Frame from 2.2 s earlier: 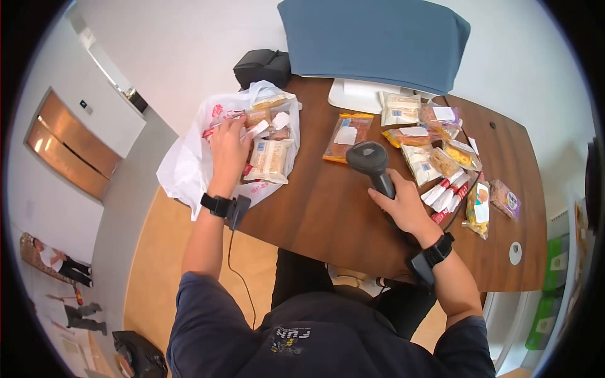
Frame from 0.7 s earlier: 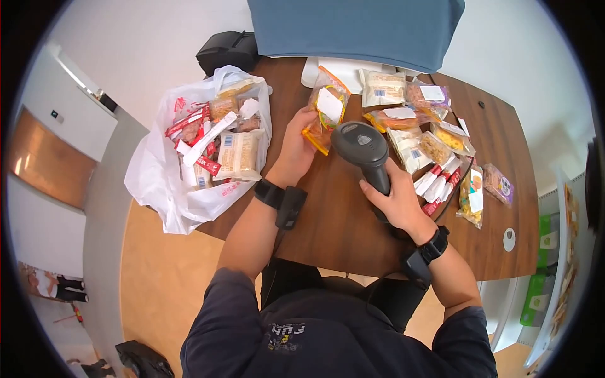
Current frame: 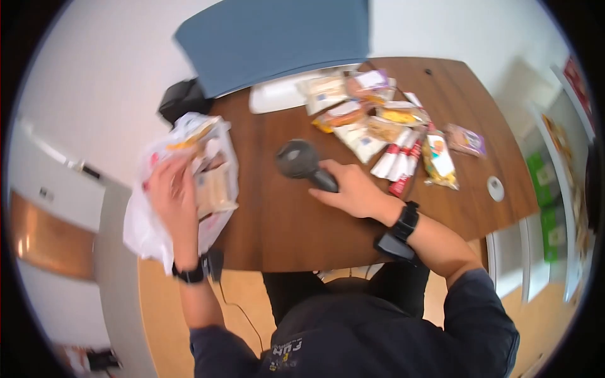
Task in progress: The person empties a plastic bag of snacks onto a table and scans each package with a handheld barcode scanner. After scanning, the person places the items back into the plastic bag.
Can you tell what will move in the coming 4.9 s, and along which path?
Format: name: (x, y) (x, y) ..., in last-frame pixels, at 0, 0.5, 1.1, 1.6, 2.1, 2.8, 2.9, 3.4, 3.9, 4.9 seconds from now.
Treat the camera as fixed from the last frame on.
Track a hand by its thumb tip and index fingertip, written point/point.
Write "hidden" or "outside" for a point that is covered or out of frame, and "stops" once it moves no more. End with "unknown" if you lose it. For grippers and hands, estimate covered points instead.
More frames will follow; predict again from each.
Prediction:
black handheld barcode scanner: (308, 167) (308, 167) (308, 168) (312, 166) (311, 167) (309, 167) (310, 167) (315, 163) (310, 166) (330, 144)
orange-edged packet of brown cake: (184, 149) (185, 185) stops
orange and yellow snack packet: (340, 115) (340, 115) (340, 115) (340, 115) (340, 115) (340, 115) (340, 115) (340, 115) (333, 107) (289, 129)

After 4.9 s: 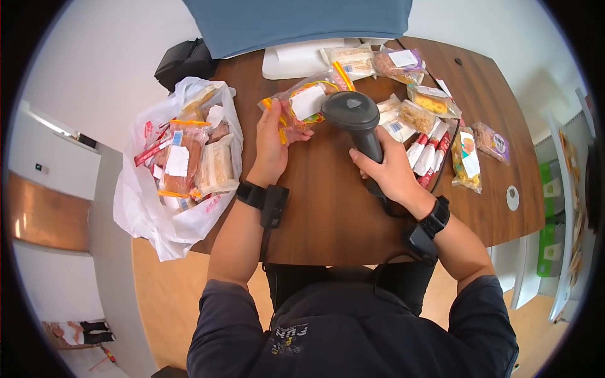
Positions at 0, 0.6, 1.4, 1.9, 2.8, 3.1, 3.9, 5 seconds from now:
black handheld barcode scanner: (359, 126) (358, 124) (355, 125) (346, 140) (342, 143) (340, 141) (338, 142) (322, 167)
orange and yellow snack packet: (307, 101) (231, 67) (147, 145) stops
cream-colored pastry packet: (392, 120) (392, 120) (392, 120) (392, 122) (304, 104) (294, 100) (182, 106) (182, 106)
clear packet of golden crunchy snack: (417, 117) (417, 117) (417, 117) (417, 117) (417, 117) (417, 117) (417, 117) (406, 125)
left hand: (274, 101)/(291, 104) (196, 106)/(210, 90) (254, 103)/(275, 100) (360, 126)/(360, 114) (274, 104)/(286, 102) (260, 102)/(272, 97) (173, 126)/(168, 120) (398, 147)/(409, 118)
right hand: (351, 155)/(361, 138) (351, 152)/(357, 140) (351, 154)/(359, 137) (348, 172)/(357, 144) (345, 171)/(354, 142) (341, 173)/(350, 142) (340, 174)/(348, 143) (335, 194)/(338, 156)

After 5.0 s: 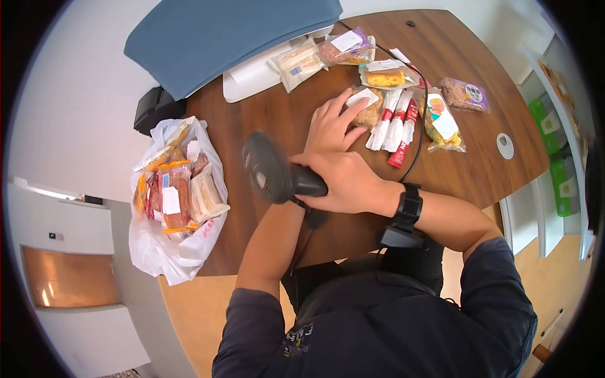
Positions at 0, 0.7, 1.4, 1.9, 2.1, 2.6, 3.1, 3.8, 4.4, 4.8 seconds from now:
black handheld barcode scanner: (281, 175) (296, 141) (292, 153) (289, 159) (288, 162) (286, 165) (285, 169) (287, 167) (287, 168) (289, 161)
clear packet of golden crunchy snack: (364, 107) (256, 118) (263, 119) stops
left hand: (363, 130)/(364, 98) (233, 131)/(246, 124) (234, 130)/(249, 122) stops
right hand: (302, 196)/(292, 160) (305, 169)/(308, 137) (303, 181)/(303, 145) (302, 184)/(300, 149) (302, 186)/(299, 150) (303, 188)/(298, 154) (302, 190)/(297, 157) (303, 189)/(299, 156) (303, 189)/(299, 157) (304, 186)/(301, 150)

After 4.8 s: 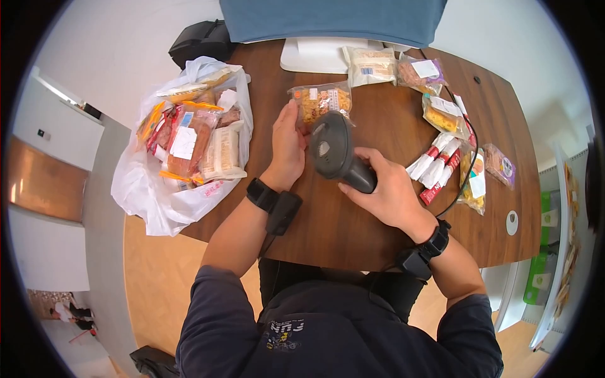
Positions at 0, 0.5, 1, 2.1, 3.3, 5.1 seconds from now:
black handheld barcode scanner: (340, 157) (374, 123) (353, 141) (358, 138) (341, 159) (336, 165)
clear packet of golden crunchy snack: (321, 104) (219, 81) (157, 131) stops
cream-colored pastry packet with yellow front: (371, 67) (371, 67) (371, 67) (379, 64) (312, 105) (314, 106)
left hand: (290, 101)/(308, 97) (192, 105)/(206, 88) (173, 147)/(165, 135) (380, 87)/(361, 46) (284, 93)/(322, 91) (278, 94)/(324, 91)
right hand: (345, 187)/(356, 152) (367, 152)/(376, 134) (354, 171)/(366, 137) (362, 168)/(373, 140) (348, 187)/(352, 151) (345, 190)/(350, 157)

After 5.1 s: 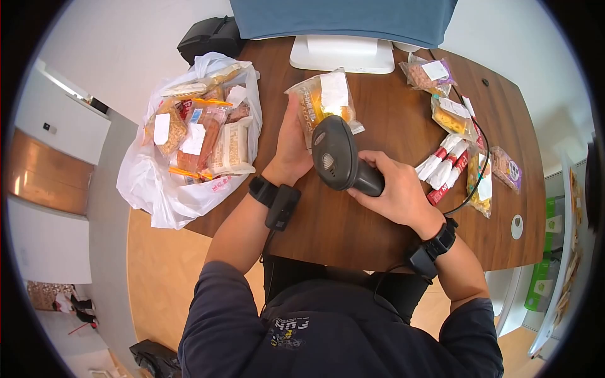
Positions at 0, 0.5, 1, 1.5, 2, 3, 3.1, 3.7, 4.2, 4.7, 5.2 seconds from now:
black handheld barcode scanner: (345, 163) (347, 160) (367, 139) (364, 136) (352, 153) (341, 170) (344, 166) (379, 136) (364, 143) (379, 128) (388, 128)
cream-colored pastry packet with yellow front: (324, 104) (322, 104) (277, 90) (271, 88) (169, 110) (154, 152) stops
red and white stick packet: (438, 156) (438, 156) (438, 156) (438, 156) (438, 156) (438, 156) (438, 156) (438, 156) (412, 135) (340, 113) (342, 90)
left hand: (288, 91)/(334, 89) (287, 88)/(334, 88) (279, 89)/(283, 76) (288, 99)/(265, 87) (192, 125)/(162, 116) (187, 165)/(169, 149) (255, 164)/(245, 145) (425, 167)/(429, 151) (391, 140)/(399, 127) (325, 108)/(333, 103) (326, 105)/(335, 98)
right hand: (354, 188)/(360, 156) (354, 187)/(360, 152) (364, 170)/(376, 137) (365, 169)/(376, 135) (359, 183)/(366, 148) (355, 194)/(357, 158) (355, 191)/(360, 156) (384, 166)/(403, 129) (373, 173)/(384, 135) (375, 156)/(391, 124) (378, 156)/(390, 139)

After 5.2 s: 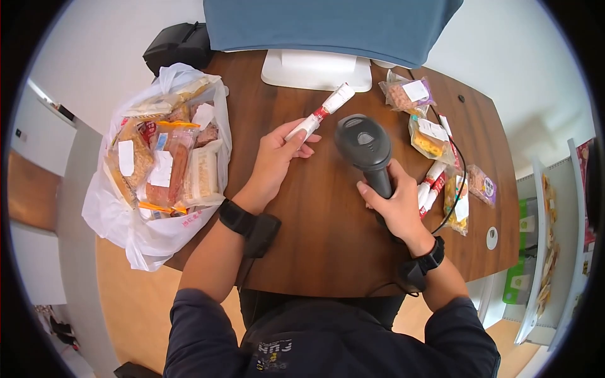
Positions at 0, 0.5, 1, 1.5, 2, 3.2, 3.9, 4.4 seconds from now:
black handheld barcode scanner: (370, 157) (366, 156) (350, 169) (348, 171) (344, 176) (350, 165) (357, 163) (343, 181)
red and white stick packet: (320, 113) (325, 117) (244, 78) (131, 110) (136, 122) (161, 131) stops
purple snack packet with white label: (408, 94) (408, 94) (408, 94) (408, 94) (408, 94) (408, 94) (409, 95) (338, 104)
left hand: (303, 130)/(311, 121) (307, 133)/(314, 122) (246, 105)/(254, 87) (142, 111)/(153, 87) (142, 124)/(151, 105) (315, 120)/(314, 118) (400, 112)/(409, 87) (329, 125)/(327, 106)
right hand: (359, 187)/(370, 167) (356, 187)/(365, 168) (346, 204)/(357, 170) (345, 207)/(353, 173) (342, 212)/(350, 175) (353, 199)/(364, 166) (358, 195)/(369, 163) (351, 212)/(354, 177)

